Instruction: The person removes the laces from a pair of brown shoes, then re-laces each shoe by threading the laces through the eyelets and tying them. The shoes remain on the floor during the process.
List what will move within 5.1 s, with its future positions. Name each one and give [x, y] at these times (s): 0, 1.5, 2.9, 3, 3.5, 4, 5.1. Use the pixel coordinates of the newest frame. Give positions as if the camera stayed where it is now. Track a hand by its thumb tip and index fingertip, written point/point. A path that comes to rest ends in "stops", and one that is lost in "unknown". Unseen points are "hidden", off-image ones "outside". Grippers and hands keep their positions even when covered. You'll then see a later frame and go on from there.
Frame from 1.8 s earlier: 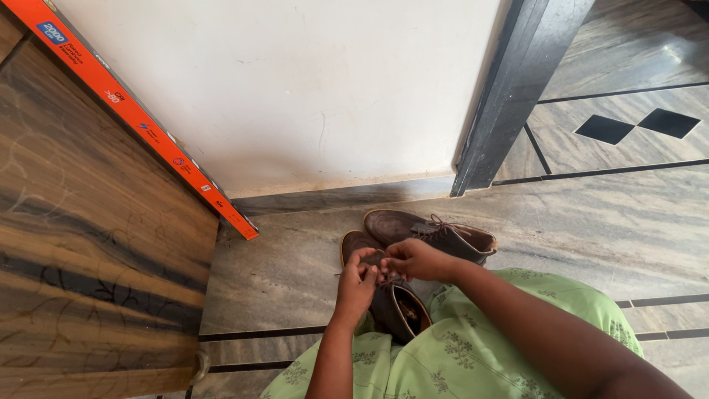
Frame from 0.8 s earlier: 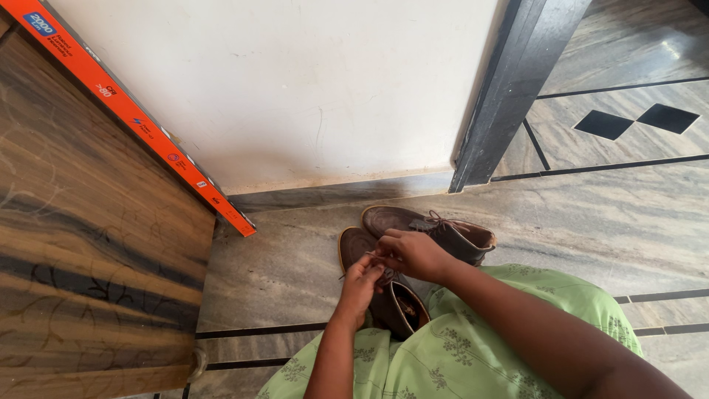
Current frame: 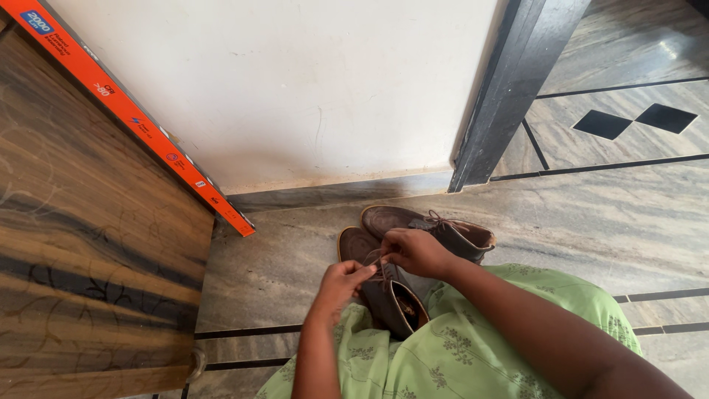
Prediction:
left hand: [374, 269]/[367, 280] [363, 273]/[362, 280] [348, 274]/[346, 276] [348, 268]/[347, 269] [367, 257]/[367, 248] [384, 276]/[389, 280] [366, 254]/[366, 275]
right hand: [384, 262]/[387, 251] [388, 259]/[390, 256] [374, 264]/[383, 268] [374, 264]/[385, 269] [373, 273]/[375, 280] [380, 266]/[381, 273] [379, 263]/[376, 253]

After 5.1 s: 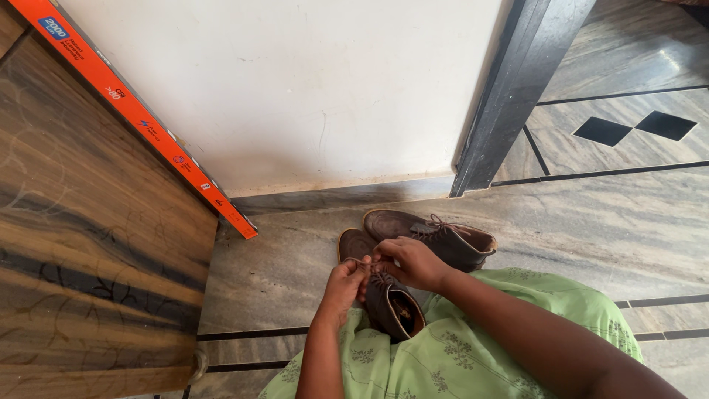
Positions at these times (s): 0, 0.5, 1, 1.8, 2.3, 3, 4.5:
left hand: [368, 257]/[368, 278] [310, 256]/[304, 242] [376, 267]/[384, 280] [369, 272]/[381, 275] [377, 270]/[387, 269] [386, 277]/[385, 284] [385, 273]/[385, 280]
right hand: [381, 266]/[378, 256] [383, 267]/[380, 258] [385, 277]/[382, 270] [402, 240]/[405, 234] [389, 250]/[391, 247] [391, 275]/[383, 269] [393, 263]/[391, 259]

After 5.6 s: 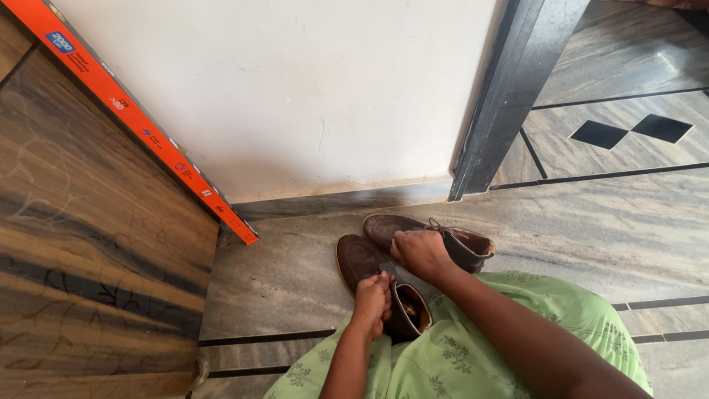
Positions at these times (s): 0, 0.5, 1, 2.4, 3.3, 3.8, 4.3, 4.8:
right hand: [393, 244]/[405, 247] [395, 245]/[406, 248] [413, 231]/[414, 247] [393, 281]/[389, 280] [393, 274]/[389, 273] [397, 277]/[393, 281] [389, 261]/[389, 263] [401, 281]/[405, 282]

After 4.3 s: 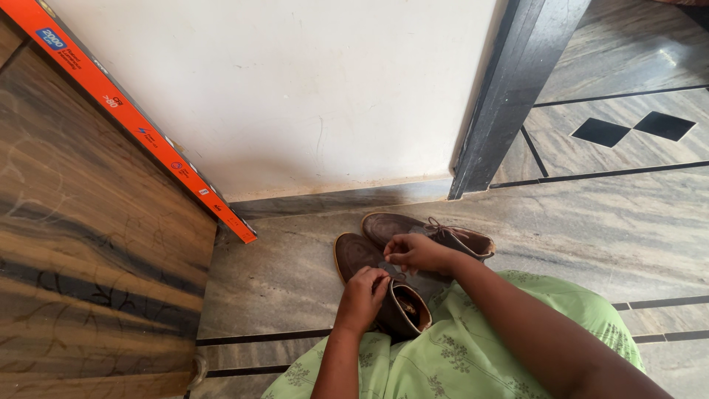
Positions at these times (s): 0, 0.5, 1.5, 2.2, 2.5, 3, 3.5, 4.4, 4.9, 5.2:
left hand: [388, 278]/[386, 274] [388, 278]/[386, 276] [387, 276]/[388, 275] [387, 277]/[387, 277] [387, 277]/[387, 276] [386, 278]/[384, 277] [388, 278]/[386, 277] [373, 287]/[369, 287] [359, 268]/[368, 270] [389, 312]/[390, 301]
right hand: [389, 258]/[389, 260] [401, 278]/[405, 280] [393, 274]/[386, 275] [397, 271]/[384, 267] [392, 273]/[389, 269] [405, 274]/[405, 276] [399, 268]/[393, 260] [397, 282]/[400, 281] stops

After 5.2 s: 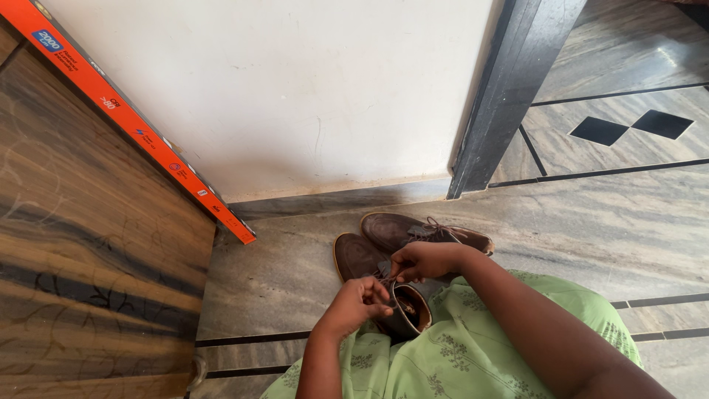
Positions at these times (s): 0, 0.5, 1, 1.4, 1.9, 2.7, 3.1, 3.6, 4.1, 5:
left hand: [388, 311]/[389, 300] [384, 275]/[384, 272] [385, 277]/[386, 275] [386, 272]/[384, 268] [385, 281]/[385, 275] [382, 282]/[378, 279] [375, 289]/[367, 289] [379, 287]/[373, 291] [381, 294]/[371, 301] [384, 283]/[372, 286]
right hand: [398, 282]/[397, 280] [396, 283]/[398, 281] [394, 279]/[394, 278] [396, 276]/[391, 277] [394, 275]/[389, 277] [388, 277]/[384, 281] [381, 280]/[379, 285] [381, 278]/[380, 284] stops

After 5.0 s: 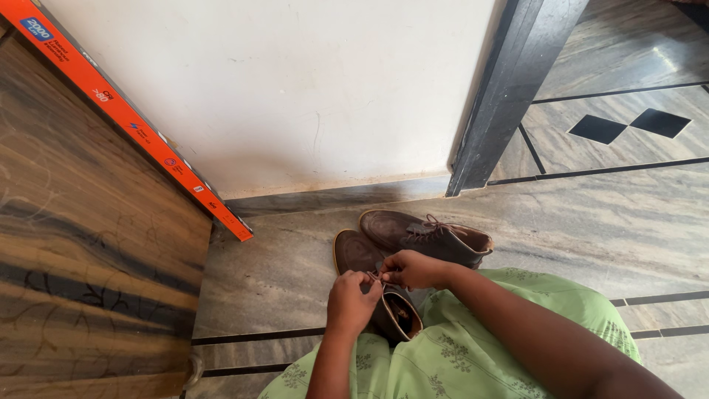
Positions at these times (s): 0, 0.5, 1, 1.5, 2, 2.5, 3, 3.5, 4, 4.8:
brown lace-up ankle boot: [377, 289] [376, 290] [376, 290] [377, 289] [377, 290] [378, 289] [377, 289] [326, 279] [277, 296] [275, 303]
brown lace-up ankle boot: [425, 238] [425, 238] [425, 238] [425, 238] [425, 238] [425, 238] [425, 238] [423, 241] [414, 242] [378, 285]
left hand: [382, 282]/[370, 285] [371, 282]/[373, 270] [371, 286]/[380, 269] [375, 283]/[380, 277] [377, 282]/[380, 281] [375, 280]/[374, 279] [359, 281]/[364, 281] [290, 259]/[294, 262] [269, 253]/[263, 246] [396, 298]/[380, 272]
right hand: [383, 278]/[383, 284] [385, 270]/[384, 277] [389, 273]/[390, 273] [392, 276]/[390, 271] [393, 280]/[395, 277] [396, 283]/[396, 276] [405, 290]/[404, 285] [425, 226]/[427, 225] [427, 255]/[432, 247] [393, 272]/[385, 266]

